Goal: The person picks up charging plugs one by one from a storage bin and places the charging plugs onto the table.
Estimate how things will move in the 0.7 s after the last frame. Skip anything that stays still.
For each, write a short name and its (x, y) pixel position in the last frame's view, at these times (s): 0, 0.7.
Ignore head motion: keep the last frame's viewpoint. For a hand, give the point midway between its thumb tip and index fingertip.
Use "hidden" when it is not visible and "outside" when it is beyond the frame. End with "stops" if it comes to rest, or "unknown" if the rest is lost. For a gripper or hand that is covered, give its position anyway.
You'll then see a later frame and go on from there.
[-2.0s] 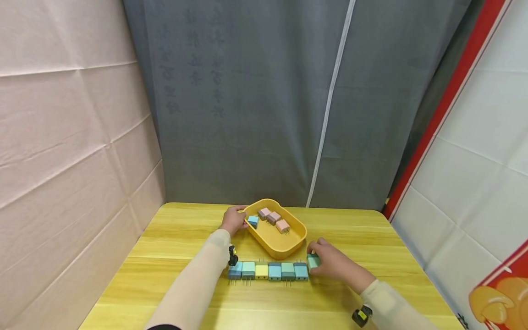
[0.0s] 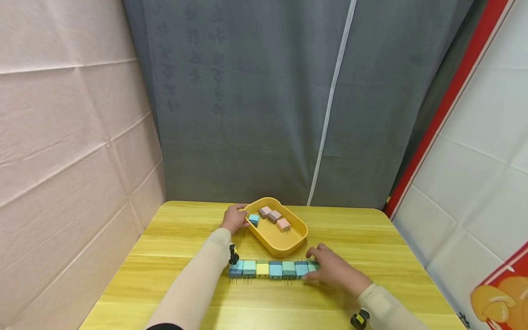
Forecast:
right hand: (304, 271) (297, 237)

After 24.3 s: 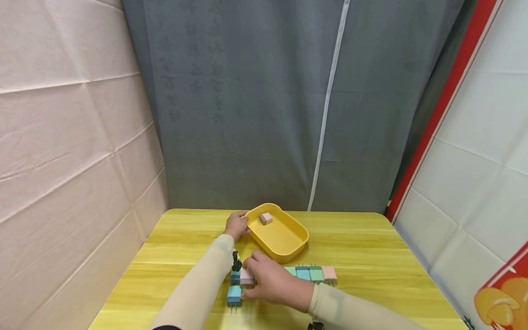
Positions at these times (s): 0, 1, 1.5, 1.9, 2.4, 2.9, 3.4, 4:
pink charging plug: (247, 277) (247, 287) (247, 291) (247, 293) stops
right hand: (242, 288) (243, 298) (243, 302) (243, 305) (242, 307) (242, 309) (241, 302) (264, 231)

